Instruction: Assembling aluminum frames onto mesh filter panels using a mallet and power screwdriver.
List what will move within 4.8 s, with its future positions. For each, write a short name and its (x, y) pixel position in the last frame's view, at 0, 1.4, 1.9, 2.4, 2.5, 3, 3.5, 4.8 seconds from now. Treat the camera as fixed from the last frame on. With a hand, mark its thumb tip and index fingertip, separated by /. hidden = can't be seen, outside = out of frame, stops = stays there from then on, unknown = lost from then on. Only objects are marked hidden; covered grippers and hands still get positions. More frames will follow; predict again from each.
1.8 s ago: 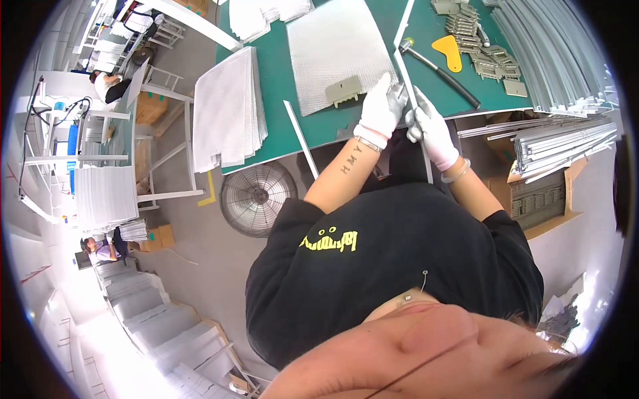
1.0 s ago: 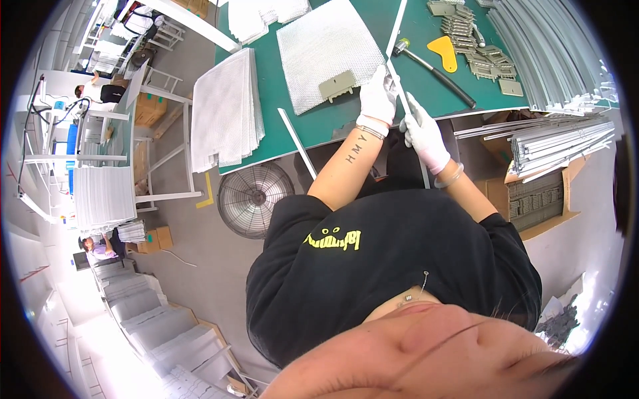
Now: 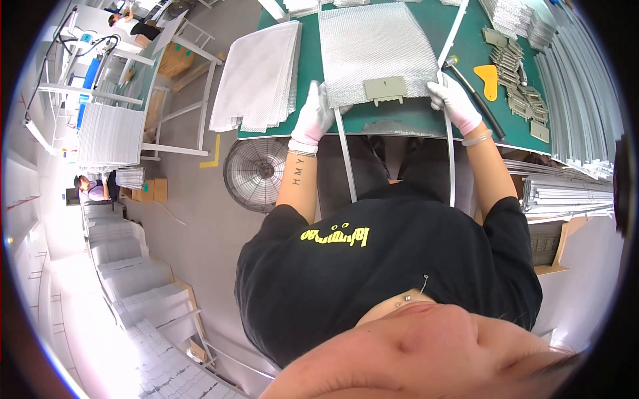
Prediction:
aluminum frame strip: (447, 125) (394, 97) (391, 99) (387, 83) (389, 81) (393, 89) (384, 63) (399, 76)
mesh filter panel with latch: (377, 52) outside outside (384, 5) (388, 10) (392, 46) (378, 69) (393, 113)
left hand: (339, 92)/(340, 79) (320, 27)/(310, 24) (334, 54)/(324, 45) (310, 29)/(304, 24) (314, 35)/(305, 33) (333, 62)/(329, 50) (326, 107)/(339, 101) (383, 88)/(396, 91)
right hand: (431, 84)/(435, 84) (458, 23)/(463, 18) (452, 39)/(449, 28) (463, 21)/(477, 41) (466, 26)/(480, 49) (453, 60)/(451, 46) (493, 95)/(490, 82) (489, 148)/(487, 137)

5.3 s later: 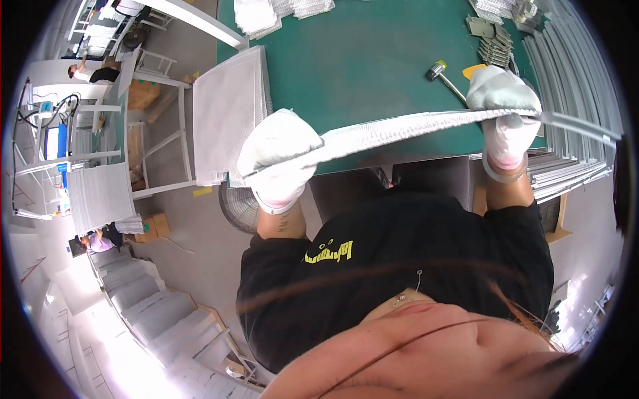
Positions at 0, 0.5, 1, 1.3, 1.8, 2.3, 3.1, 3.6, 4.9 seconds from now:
aluminum frame strip: (399, 122) (379, 119) (397, 116) (392, 118) (385, 113) (378, 129) (360, 146) (356, 146) (321, 48)
mesh filter panel with latch: (391, 132) (397, 199) (391, 197) (391, 132) (381, 82) (377, 79) (347, 98) (350, 93) (323, 74)
black-handled mallet: (455, 92) (455, 92) (455, 92) (455, 92) (455, 92) (455, 92) (455, 92) (455, 92) (498, 99)
left hand: (317, 157)/(304, 144) (342, 160)/(359, 137) (376, 153)/(394, 135) (274, 194)/(292, 156) (291, 105)/(290, 92) (290, 86)/(290, 81) (283, 69)/(207, 70) (274, 64)/(236, 56) (443, 90)/(475, 75)
right hand: (511, 117)/(485, 108) (487, 239)/(491, 222) (480, 235)/(484, 218) (503, 106)/(481, 94) (482, 51)/(503, 20) (485, 43)/(465, 17) (410, 51)/(354, 21) (405, 42)/(347, 23) (499, 123)/(500, 110)

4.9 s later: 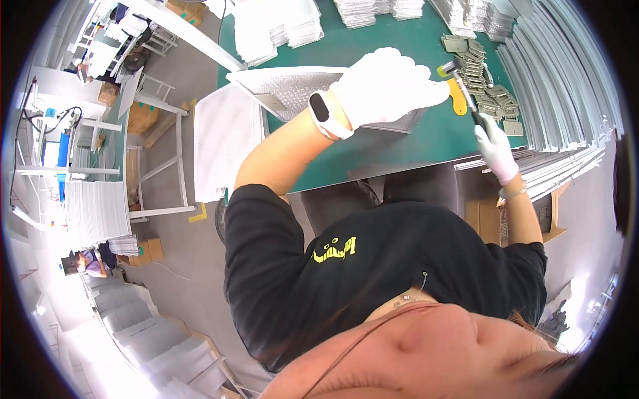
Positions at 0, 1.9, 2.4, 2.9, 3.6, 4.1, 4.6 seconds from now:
aluminum frame strip: (310, 70) (316, 73) (318, 71) (263, 95) (276, 96) (286, 98) (335, 115)
mesh filter panel with latch: (312, 92) (329, 97) (330, 95) (312, 102) (324, 125) (333, 142) (365, 174)
black-handled mallet: (471, 104) (456, 119) stops
power screwdriver with gray screw feeder: hidden hidden hidden (425, 47) (359, 85) (443, 78) (408, 88)
left hand: (416, 98)/(442, 81) (438, 96)/(433, 82) (441, 91)/(435, 73) (434, 93)/(427, 83) (435, 101)/(429, 93) (381, 215)/(370, 207) (336, 134)/(320, 124)

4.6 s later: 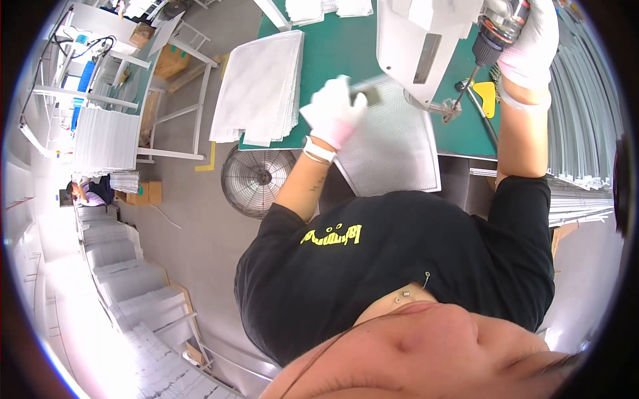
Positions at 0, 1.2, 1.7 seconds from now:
aluminum frame strip: (371, 82) (454, 176) (441, 153)
mesh filter panel with latch: (387, 145) (443, 189) (437, 176)
power screwdriver with gray screw feeder: (454, 35) (448, 79) (448, 48)
left hand: (368, 100)/(355, 86) (427, 175)/(431, 151) (423, 159)/(423, 136)

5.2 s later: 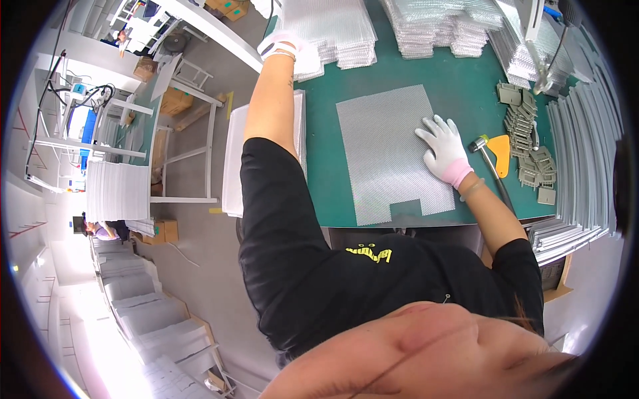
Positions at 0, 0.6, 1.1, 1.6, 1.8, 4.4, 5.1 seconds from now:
notched mesh sheet: (326, 22) (318, 26) (380, 134) (391, 152) (393, 153) (397, 161) (397, 161)
notched corrugated mesh sheet: (441, 12) (441, 12) hidden hidden hidden (443, 48) (390, 154)
left hand: (304, 43)/(290, 41) (267, 30)/(271, 30) (336, 185)/(326, 160) (367, 202)/(346, 181) (366, 201)/(346, 180) (341, 190)/(340, 163) (373, 196)/(335, 170)
right hand: (430, 152)/(419, 130) (429, 148)/(419, 128) (461, 147)/(452, 118) (442, 185)/(449, 154) (439, 187)/(446, 157) (505, 94)/(495, 63) (449, 191)/(450, 172)

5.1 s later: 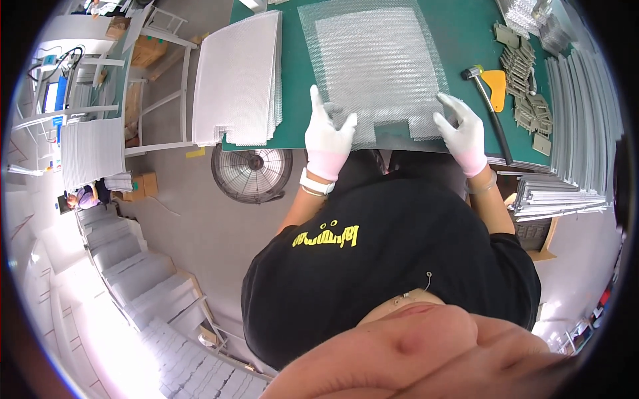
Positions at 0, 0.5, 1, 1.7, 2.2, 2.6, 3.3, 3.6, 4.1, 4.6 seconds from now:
notched mesh sheet: hidden hidden hidden outside outside outside outside (348, 45) (372, 69) (375, 74)
left hand: (354, 117)/(311, 88) (357, 115)/(328, 88) (357, 115)/(330, 87) (346, 125)/(325, 94) (340, 138)/(317, 109) (335, 145)/(312, 117) (328, 138)/(309, 113) (289, 110)/(293, 85) (350, 115)/(325, 96) (350, 115)/(325, 94)
right hand: (439, 115)/(440, 96) (431, 115)/(433, 98) (431, 116)/(433, 100) outside outside outside outside (443, 72)/(437, 42) (436, 114)/(436, 92) (431, 115)/(433, 95)

